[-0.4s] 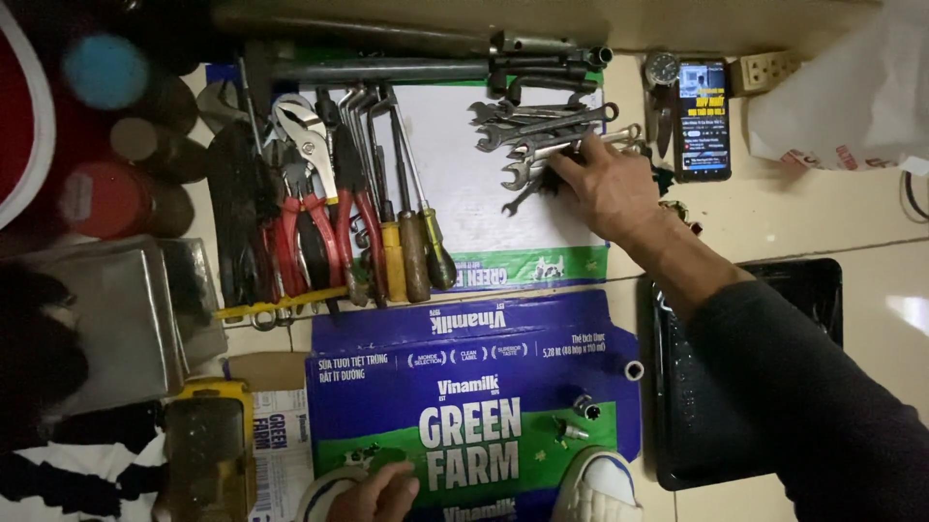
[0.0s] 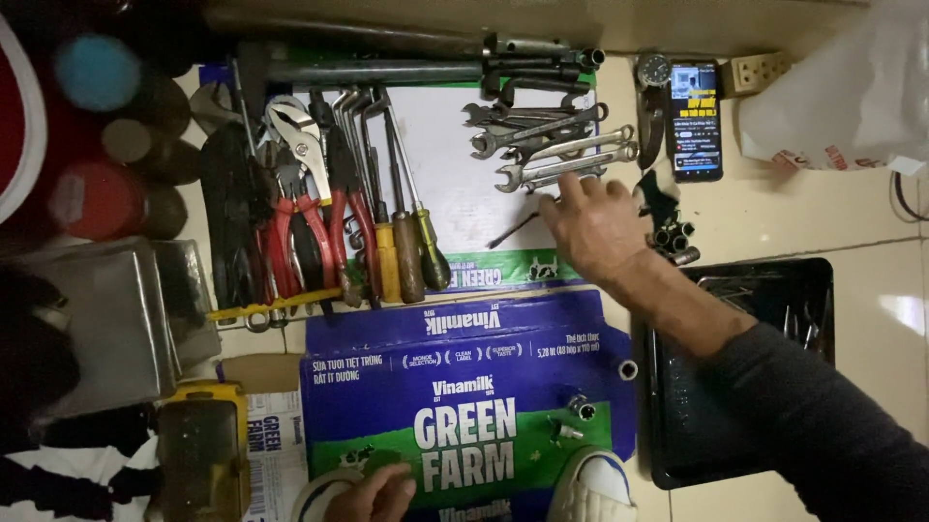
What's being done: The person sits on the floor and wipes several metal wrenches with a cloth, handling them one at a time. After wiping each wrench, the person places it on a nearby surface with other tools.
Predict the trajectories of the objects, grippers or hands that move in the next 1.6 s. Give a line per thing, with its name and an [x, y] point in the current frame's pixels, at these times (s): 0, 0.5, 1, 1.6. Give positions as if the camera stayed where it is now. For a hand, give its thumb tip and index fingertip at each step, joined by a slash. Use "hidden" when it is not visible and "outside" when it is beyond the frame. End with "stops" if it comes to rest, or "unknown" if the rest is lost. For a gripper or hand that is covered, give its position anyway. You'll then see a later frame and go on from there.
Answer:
small dark open-end wrench: hidden [547, 224] [550, 243] [547, 246]
right hand: [557, 218]/[551, 197] [545, 160]/[547, 149] [543, 231]/[531, 213] [578, 169]/[585, 167]

